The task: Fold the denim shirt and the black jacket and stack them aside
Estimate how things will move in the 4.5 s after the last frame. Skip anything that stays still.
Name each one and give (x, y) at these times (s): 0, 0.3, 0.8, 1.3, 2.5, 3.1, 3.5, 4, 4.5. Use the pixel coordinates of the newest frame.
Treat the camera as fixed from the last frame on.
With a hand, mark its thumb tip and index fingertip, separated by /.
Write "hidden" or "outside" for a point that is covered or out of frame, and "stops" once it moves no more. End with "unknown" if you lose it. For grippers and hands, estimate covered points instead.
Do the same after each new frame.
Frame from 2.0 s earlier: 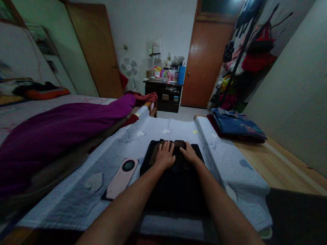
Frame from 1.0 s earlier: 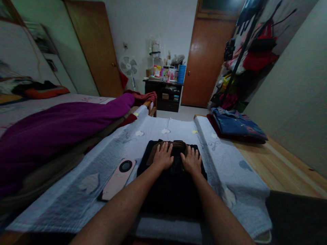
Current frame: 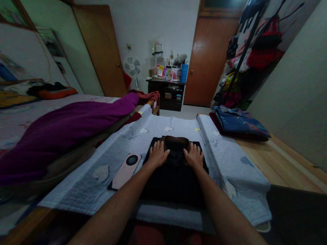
right hand: (185, 149)/(192, 143) (186, 149)/(192, 145) (181, 165)/(188, 156) (181, 164)/(187, 155) (177, 175)/(181, 162) (191, 176)/(194, 165) (204, 174)/(199, 166) (173, 173)/(175, 161) (194, 176)/(194, 165)

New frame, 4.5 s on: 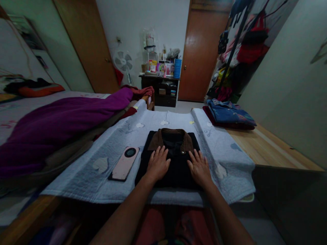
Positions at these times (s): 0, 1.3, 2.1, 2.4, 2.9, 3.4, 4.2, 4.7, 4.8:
left hand: (169, 159)/(168, 150) (170, 160)/(168, 151) (169, 160)/(168, 150) (170, 160)/(168, 150) (169, 160)/(168, 151) (169, 160)/(168, 150) (162, 163)/(159, 152) (152, 154)/(143, 145) (150, 152)/(141, 145)
right hand: (190, 162)/(189, 153) (189, 165)/(187, 153) (191, 165)/(186, 155) (189, 164)/(184, 154) (173, 162)/(173, 151) (177, 160)/(181, 149) (186, 158)/(191, 149) (195, 156)/(200, 147) (195, 155)/(201, 148)

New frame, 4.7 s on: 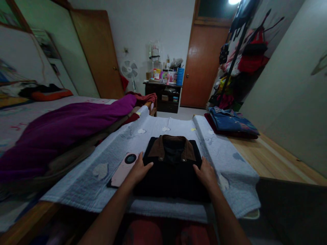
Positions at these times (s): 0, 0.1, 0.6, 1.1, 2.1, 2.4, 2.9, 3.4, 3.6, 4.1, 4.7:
black jacket with brown collar: (171, 167) (171, 168) (172, 166) (174, 165) (221, 128) (239, 117) (243, 111) (233, 119) stops
left hand: (151, 162)/(144, 152) (150, 159)/(142, 152) (155, 156)/(155, 157) (157, 156)/(156, 150) (206, 122)/(202, 114) (224, 111)/(220, 103) (230, 107)/(227, 100) (224, 115)/(215, 111) (229, 117)/(227, 113) (225, 123)/(222, 119) (176, 153)/(177, 145)

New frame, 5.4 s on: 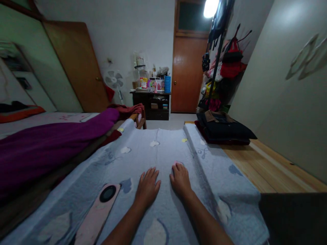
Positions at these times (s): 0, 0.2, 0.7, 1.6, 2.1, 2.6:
purple garment: (51, 146) (51, 146) (51, 146) (51, 146) outside (13, 188)
left hand: (158, 181)/(159, 171) (159, 181)/(159, 172) (158, 182)/(159, 173) (70, 153)/(69, 141) (75, 147)/(80, 145) (115, 158)/(120, 154)

